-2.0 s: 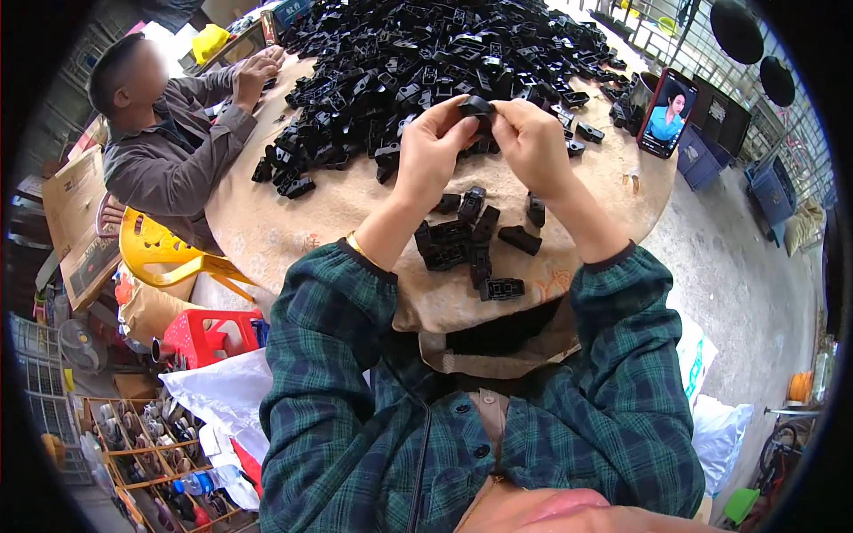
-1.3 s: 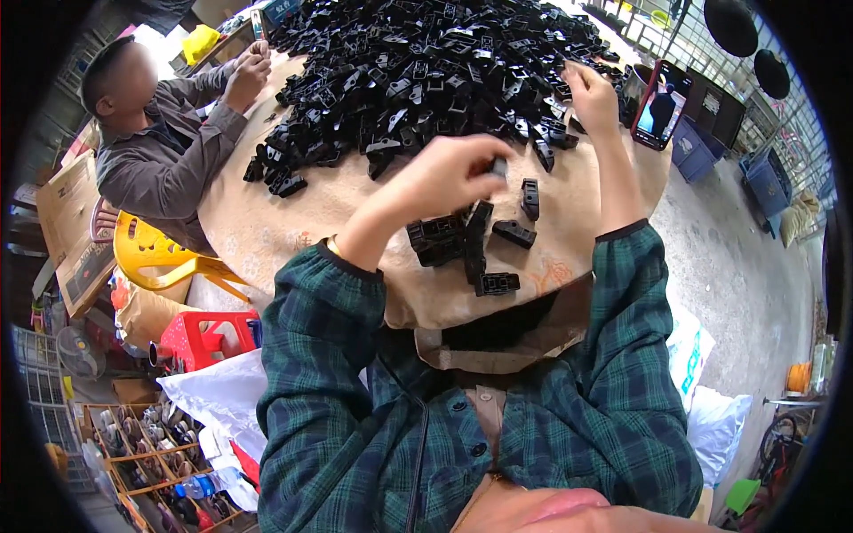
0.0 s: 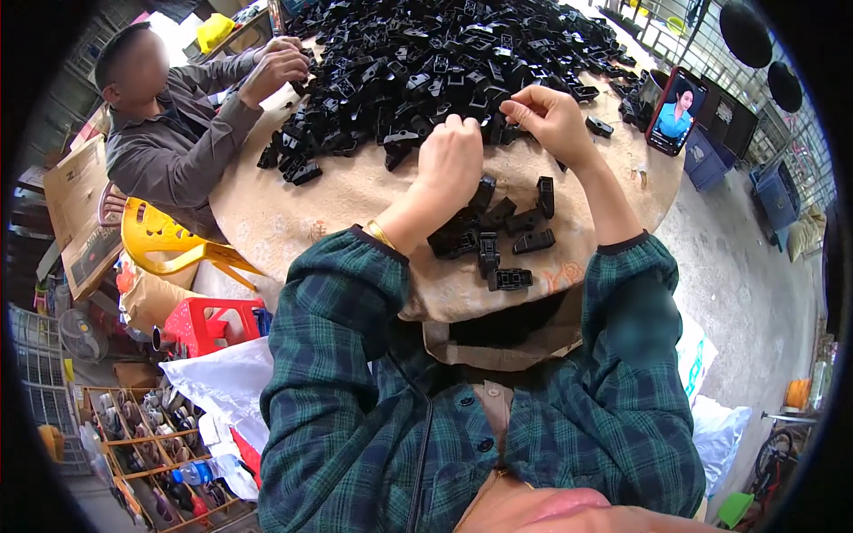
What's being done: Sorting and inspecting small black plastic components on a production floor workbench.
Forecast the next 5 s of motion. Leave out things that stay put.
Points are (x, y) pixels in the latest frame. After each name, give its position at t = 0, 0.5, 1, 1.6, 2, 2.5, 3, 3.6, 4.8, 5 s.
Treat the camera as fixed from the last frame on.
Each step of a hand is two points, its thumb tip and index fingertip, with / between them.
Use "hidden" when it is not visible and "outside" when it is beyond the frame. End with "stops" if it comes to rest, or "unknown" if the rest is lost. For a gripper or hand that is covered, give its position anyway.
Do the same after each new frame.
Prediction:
black plastic buckle: hidden hidden (479, 102) (465, 101) (480, 202) (482, 201) (482, 201) hidden hidden hidden
black plastic buckle: hidden hidden hidden hidden hidden (517, 118) (510, 88) (501, 93) (486, 93) (491, 88)
left hand: (471, 145)/(467, 140) (472, 156)/(471, 149) (474, 112)/(473, 96) (472, 101)/(470, 84) (497, 179)/(492, 163) (471, 146)/(478, 129) (508, 151)/(492, 127) (503, 165)/(504, 154) (487, 113)/(486, 79) (490, 114)/(487, 90)
right hand: (504, 109)/(506, 109) (523, 94)/(518, 91) (496, 117)/(494, 88) (485, 122)/(485, 94) (534, 116)/(522, 105) (529, 125)/(528, 115) (519, 93)/(520, 86) (508, 100)/(510, 84) (497, 111)/(495, 83) (508, 103)/(509, 76)

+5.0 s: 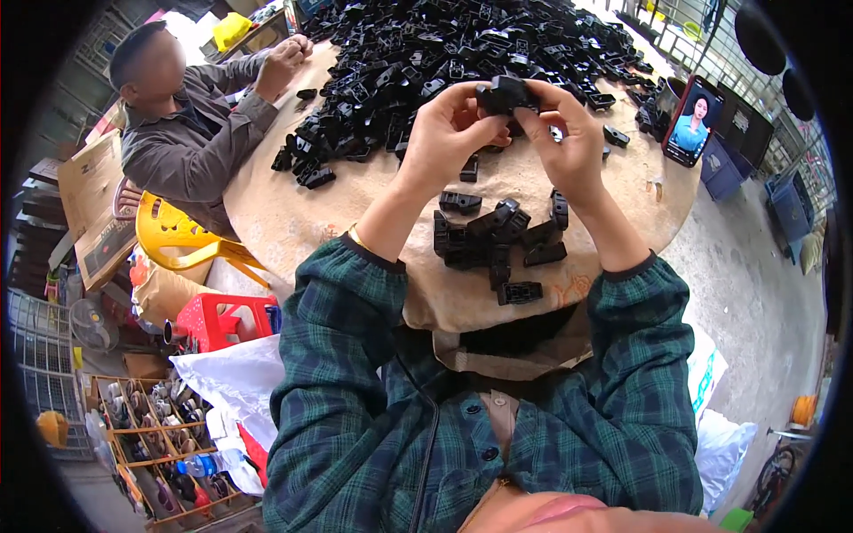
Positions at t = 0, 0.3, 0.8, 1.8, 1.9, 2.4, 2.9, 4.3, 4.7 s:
black plastic buckle: (504, 96) (494, 105) (496, 98) (456, 200) (456, 200) (456, 200) (456, 200) (456, 200) hidden
black plastic buckle: hidden hidden hidden hidden hidden (463, 126) (466, 109) (461, 105) (471, 197)
left hand: (503, 122)/(501, 96) (494, 121)/(486, 89) (492, 112)/(489, 90) (467, 171)/(465, 152) (459, 168)/(453, 156) (433, 132)/(430, 120) (463, 114)/(467, 102) (459, 102)/(466, 87) (469, 200)/(476, 181)
right hand: (522, 111)/(523, 83) (506, 124)/(506, 94) (519, 115)/(514, 92) (490, 155)/(472, 149) (489, 161)/(466, 158) (476, 138)/(468, 120) (486, 120)/(467, 98) (473, 119)/(470, 81) (492, 137)/(477, 130)

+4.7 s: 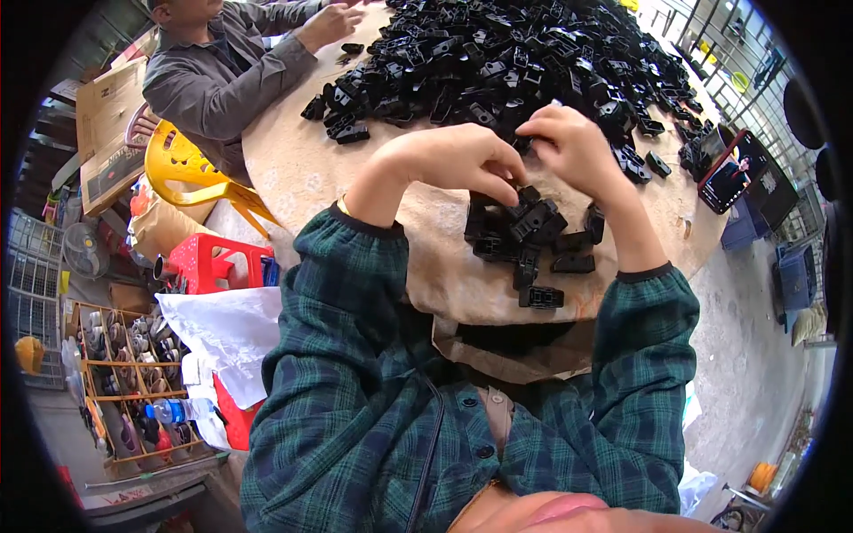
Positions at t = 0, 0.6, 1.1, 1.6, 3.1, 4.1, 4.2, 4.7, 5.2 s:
black plastic buckle: hidden (499, 124) (508, 89) (505, 80) hidden hidden hidden hidden hidden
left hand: (511, 193)/(521, 175) (480, 130)/(487, 113) (498, 99)/(492, 90) (510, 100)/(502, 83) (537, 167)/(501, 158) (511, 87)/(513, 83) (508, 84)/(505, 73) (512, 83)/(514, 74) (516, 85)/(524, 76)
right hand: (544, 135)/(531, 124) (529, 124)/(527, 106) (538, 84)/(545, 74) (524, 102)/(522, 71) (572, 84)/(581, 70) (529, 98)/(528, 68) (533, 95)/(535, 66) (529, 101)/(531, 69) (517, 109)/(516, 75)

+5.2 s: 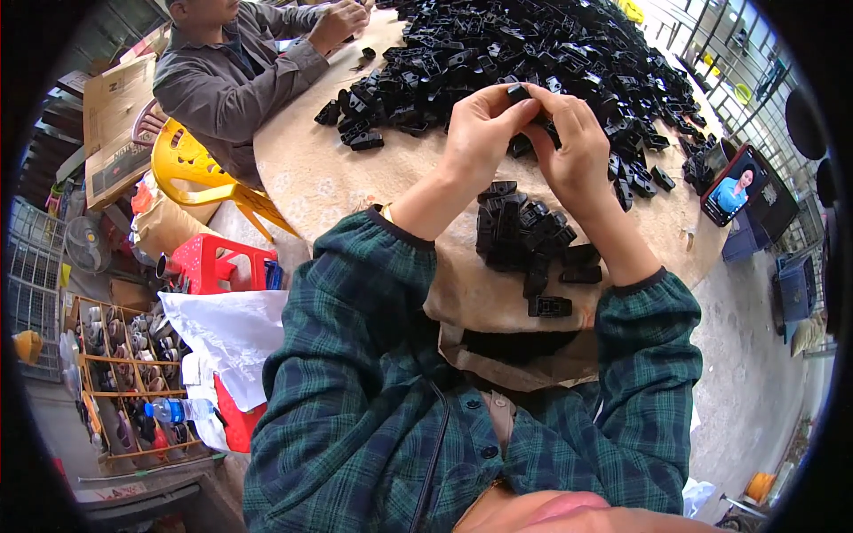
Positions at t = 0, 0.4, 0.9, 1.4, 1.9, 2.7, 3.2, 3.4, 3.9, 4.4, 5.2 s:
black plastic buckle: hidden hidden (566, 96) (533, 111) (539, 106) (538, 100) (534, 97) (536, 100) (543, 100) (532, 115) (543, 102)
left hand: (532, 100)/(539, 91) (547, 190)/(547, 168) (477, 153)/(476, 128) (518, 114)/(534, 82) (530, 118)/(536, 96) (534, 111)/(529, 89) (539, 105)/(535, 85) (535, 100)/(538, 80) (538, 113)/(539, 87) (518, 123)/(534, 101) (540, 112)/(539, 89)
right hand: (532, 123)/(533, 90) (591, 111)/(599, 110) (575, 97)/(565, 82) (553, 108)/(543, 95) (563, 101)/(548, 93) (564, 101)/(551, 100) (549, 106)/(550, 92) (545, 111)/(535, 92) (566, 101)/(546, 102) (554, 110)/(541, 118) (554, 108)/(561, 89)

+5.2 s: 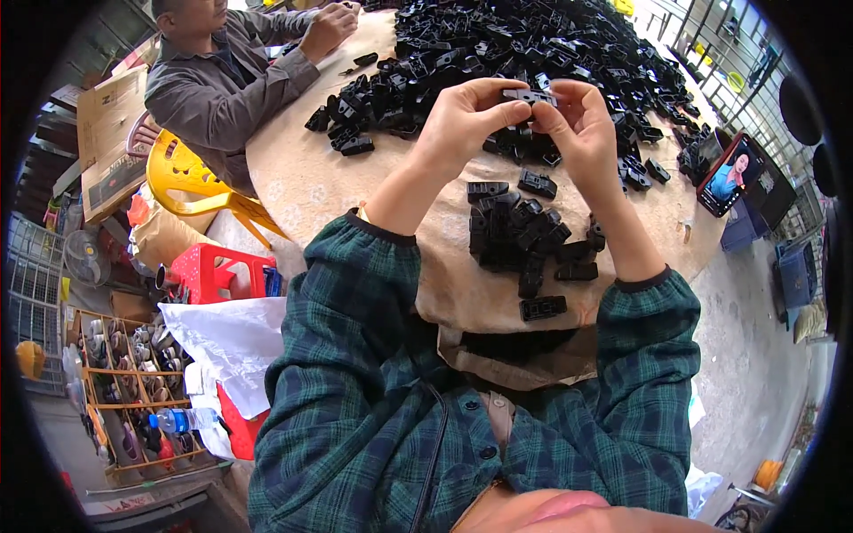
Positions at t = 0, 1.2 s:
left hand: (525, 109)/(524, 85) (477, 141)/(475, 118)
right hand: (540, 104)/(547, 84) (586, 92)/(602, 93)

